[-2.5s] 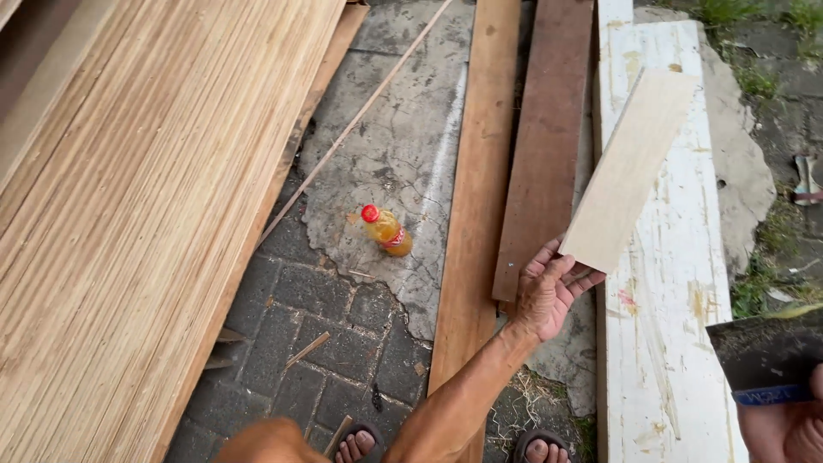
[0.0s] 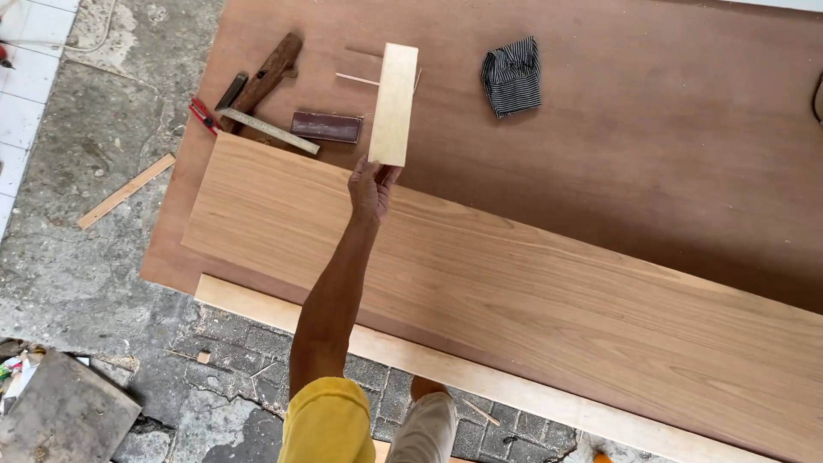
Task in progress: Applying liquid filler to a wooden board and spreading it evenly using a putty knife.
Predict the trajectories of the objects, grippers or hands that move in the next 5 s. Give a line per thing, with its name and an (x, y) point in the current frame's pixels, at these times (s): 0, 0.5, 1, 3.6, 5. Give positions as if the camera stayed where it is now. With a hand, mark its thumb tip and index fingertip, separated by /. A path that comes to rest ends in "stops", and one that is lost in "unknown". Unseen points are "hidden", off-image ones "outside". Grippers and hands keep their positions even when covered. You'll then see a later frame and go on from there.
pale cream wooden strip: (393, 104) (386, 85) (386, 85) hidden hidden
left hand: (378, 161)/(373, 146) (387, 145)/(382, 146) (484, 275)/(482, 287) outside outside

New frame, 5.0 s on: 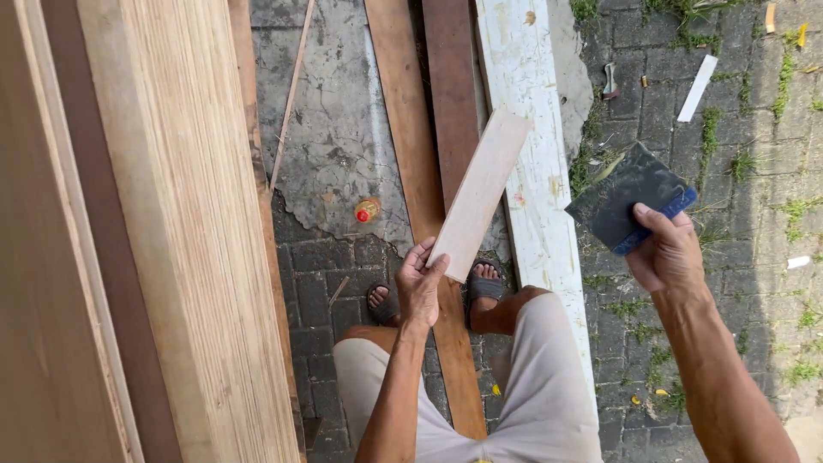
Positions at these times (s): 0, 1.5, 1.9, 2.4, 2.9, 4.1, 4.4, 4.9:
pale pinkish wooden strip: (480, 193) (467, 211) (471, 216) stops
putty knife with blue handle: (630, 199) (521, 185) (502, 186) (496, 175) (495, 174) (511, 161) (499, 172) (522, 175)
left hand: (447, 256)/(429, 237) (460, 235)/(457, 233) (460, 238)/(458, 238) (459, 238)/(458, 242) stops
right hand: (636, 207)/(644, 185) (521, 193)/(524, 180) (513, 190)/(496, 185) (506, 176)/(487, 176) (506, 175)/(486, 176) (516, 166)/(499, 161) (510, 176)/(488, 174) (529, 183)/(509, 178)

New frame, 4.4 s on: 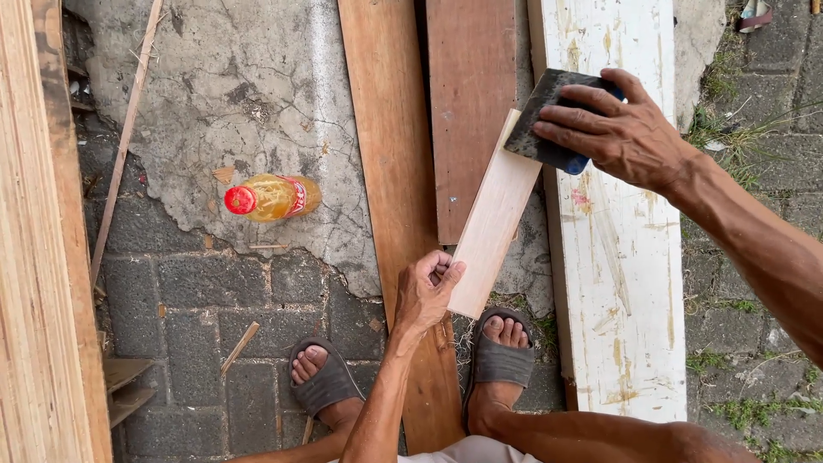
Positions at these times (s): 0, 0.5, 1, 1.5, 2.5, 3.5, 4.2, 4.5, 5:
putty knife with blue handle: (562, 121) (608, 136) (549, 151) (533, 161) (594, 171) (586, 143) (530, 215) (513, 250) (523, 225)
right hand: (584, 134)/(537, 123) (621, 154)/(578, 143) (572, 164)/(529, 153) (547, 177)/(513, 167) (618, 191)/(571, 173) (603, 162)/(580, 144) (544, 242)/(505, 218) (542, 263)/(515, 246) (537, 237)/(513, 238)

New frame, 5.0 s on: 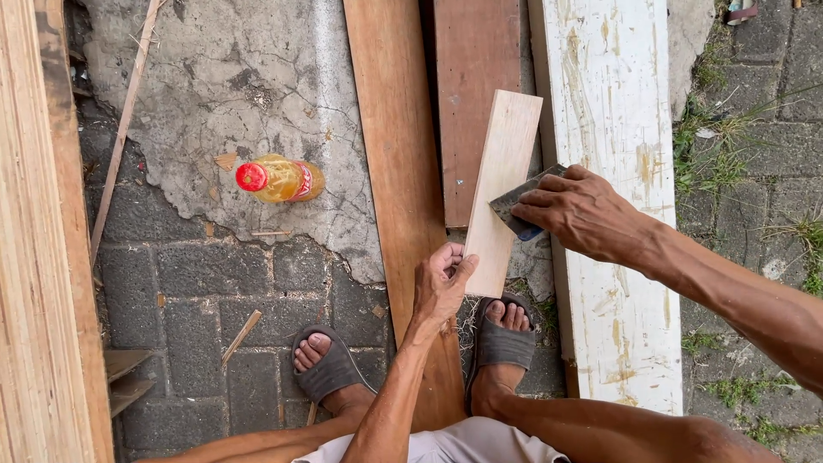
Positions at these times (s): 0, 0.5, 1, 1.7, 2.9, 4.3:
pale pinkish wooden strip: (502, 193) (500, 193) (500, 192) (498, 189) (490, 166) (490, 166)
putty knife with blue handle: (530, 203) (548, 180) (564, 147) (510, 132) (592, 208) (644, 30)
left hand: (473, 258)/(472, 261) (475, 254)/(474, 258) (477, 252)/(475, 255) (477, 255)/(474, 257) (414, 236)/(395, 241) (590, 336)/(597, 305)
right hand: (545, 214)/(520, 216) (557, 202)/(533, 187) (580, 165)/(550, 142) (532, 146)/(522, 145) (609, 199)/(602, 179) (643, 33)/(632, 10)

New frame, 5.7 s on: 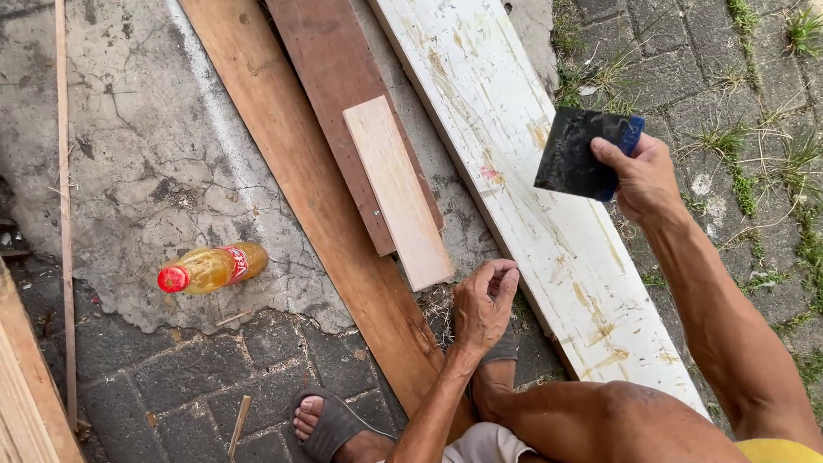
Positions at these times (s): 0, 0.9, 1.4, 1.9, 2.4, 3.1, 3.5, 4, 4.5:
putty knife with blue handle: (588, 154) (642, 223) (544, 255) (570, 194) (548, 171) (434, 214) (415, 228) (408, 238) (392, 257)
red-capped plastic bottle of yellow liquid: (215, 268) (215, 268) (215, 268) (215, 268) (216, 271) (243, 249) (215, 262) (220, 269) (256, 271)
left hand: (515, 274)/(517, 272) (530, 253)/(533, 247) (492, 226)/(495, 234) (446, 289)/(448, 307) (255, 267)/(167, 283) (273, 237)/(281, 226) (259, 245)/(266, 246) (256, 260)/(268, 247) (285, 287)/(266, 254)
right hand: (594, 142)/(598, 136) (653, 211)/(647, 204) (550, 248)/(544, 240) (585, 185)/(587, 170) (563, 165)/(562, 139) (436, 215)/(438, 217) (427, 237)/(428, 248) (422, 250)/(418, 252) (417, 266)/(391, 251)

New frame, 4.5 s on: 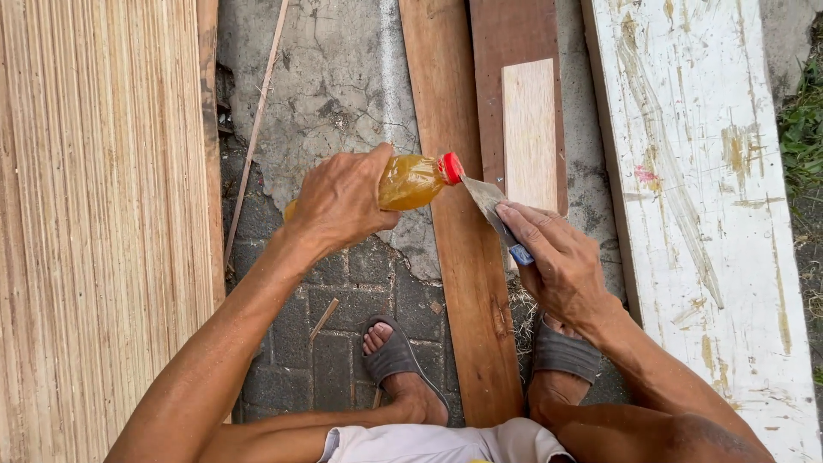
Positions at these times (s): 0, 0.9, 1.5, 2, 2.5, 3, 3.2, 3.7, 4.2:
pale pinkish wooden strip: (531, 157) (531, 157) (531, 157) (531, 157) (531, 157) (531, 157) (531, 157) (510, 139) (509, 141)
putty knife with blue handle: (496, 219) (630, 178) (666, 183) (672, 192) (643, 206) (559, 213) (543, 212) (535, 209) (543, 206)
red-capped plastic bottle of yellow liquid: (373, 192) (316, 178) stops
left hand: (392, 214)/(385, 179) (353, 201)/(323, 199) (528, 165)/(522, 170) (435, 223)/(447, 231) (543, 282)/(539, 271) (510, 270)/(518, 277) (492, 258)/(497, 260) (502, 252)/(508, 242) (501, 250)/(508, 243)
right hand: (519, 237)/(497, 212) (638, 186)/(643, 171) (675, 194)/(685, 174) (681, 202)/(690, 182) (645, 212)/(637, 193) (583, 224)/(543, 222) (564, 220)/(524, 223) (556, 217)/(515, 221) (563, 212)/(522, 216)

